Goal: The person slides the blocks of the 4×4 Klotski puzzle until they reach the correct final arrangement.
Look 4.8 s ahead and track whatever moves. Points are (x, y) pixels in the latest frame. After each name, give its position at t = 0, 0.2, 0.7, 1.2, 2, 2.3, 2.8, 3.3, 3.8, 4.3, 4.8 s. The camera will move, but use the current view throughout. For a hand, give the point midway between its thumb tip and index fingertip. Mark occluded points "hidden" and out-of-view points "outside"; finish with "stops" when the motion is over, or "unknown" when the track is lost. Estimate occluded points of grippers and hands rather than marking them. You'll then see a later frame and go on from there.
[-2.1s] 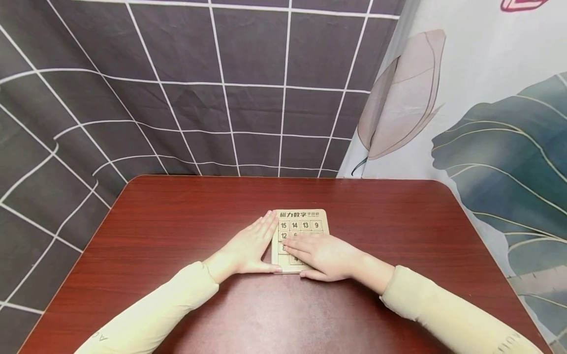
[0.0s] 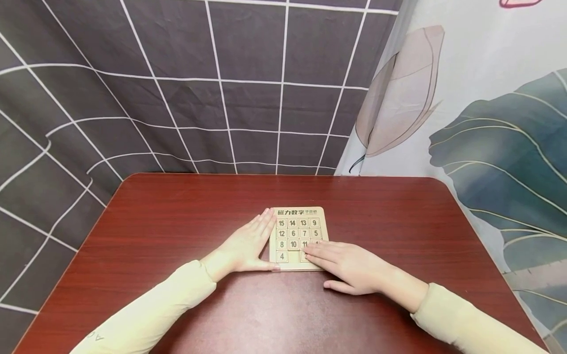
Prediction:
wooden tile numbered 3: (306, 257) (304, 257) (294, 256) stops
wooden tile numbered 1: (316, 242) (316, 242) (316, 242) (316, 242) (316, 242) (317, 243) (317, 246) (318, 253) stops
right hand: (318, 271) (318, 272) (307, 272) (329, 273) (321, 275) (326, 266) (330, 261) (333, 272) (331, 265) (327, 252) (329, 261)

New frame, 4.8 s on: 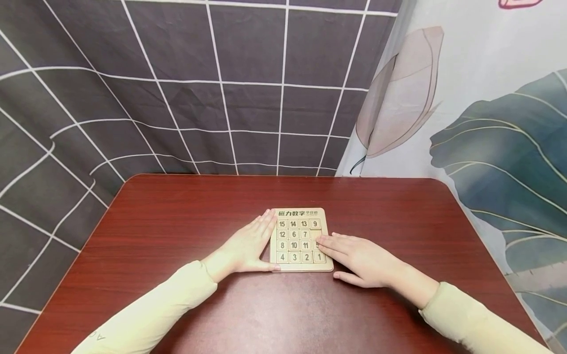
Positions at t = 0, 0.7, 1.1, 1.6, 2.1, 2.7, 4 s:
right hand: (329, 261) (326, 238) (328, 248) (322, 242) (313, 238) (320, 236) (310, 237)

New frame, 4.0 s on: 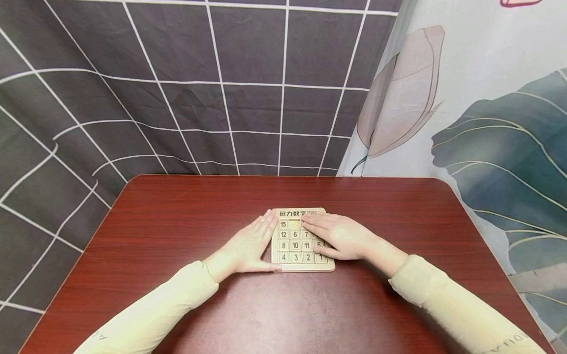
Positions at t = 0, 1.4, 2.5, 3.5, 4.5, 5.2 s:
right hand: (312, 238) (305, 238) (293, 238) (293, 256) (293, 267) (292, 257)

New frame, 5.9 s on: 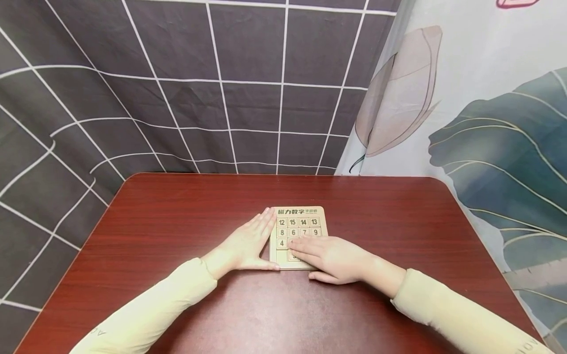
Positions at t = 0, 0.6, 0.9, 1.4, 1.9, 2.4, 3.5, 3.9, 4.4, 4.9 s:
wooden tile numbered 3: (293, 257) (283, 256) stops
wooden tile numbered 5: hidden hidden hidden hidden hidden hidden (316, 243) (316, 244) (317, 250) (319, 255)
right hand: (302, 264) (293, 268) (293, 268) (316, 267) (310, 270) (314, 269) (317, 274) (324, 264) (331, 267) (330, 265)

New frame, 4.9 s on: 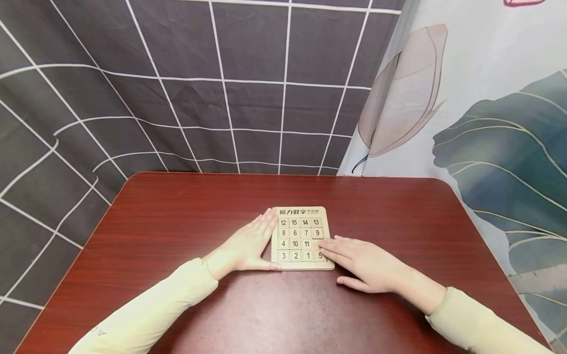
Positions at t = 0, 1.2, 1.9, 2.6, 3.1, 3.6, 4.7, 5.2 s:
right hand: (332, 266) (329, 252) (326, 242) (321, 238) (314, 236) (322, 236) (313, 235) (298, 234)

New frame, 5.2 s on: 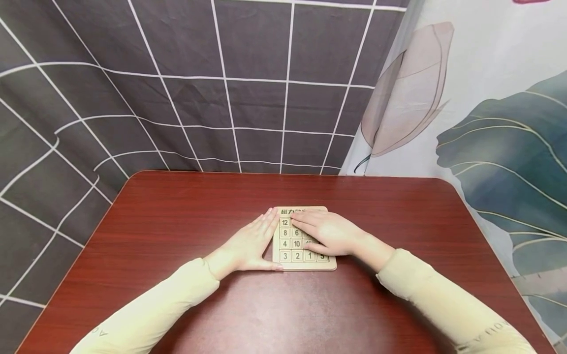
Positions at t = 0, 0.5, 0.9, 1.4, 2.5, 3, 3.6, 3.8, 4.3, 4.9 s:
wooden tile numbered 3: (285, 256) (285, 256) (285, 256) (285, 256) (285, 256) (285, 256) (285, 256) (285, 254) (285, 245) (285, 244)

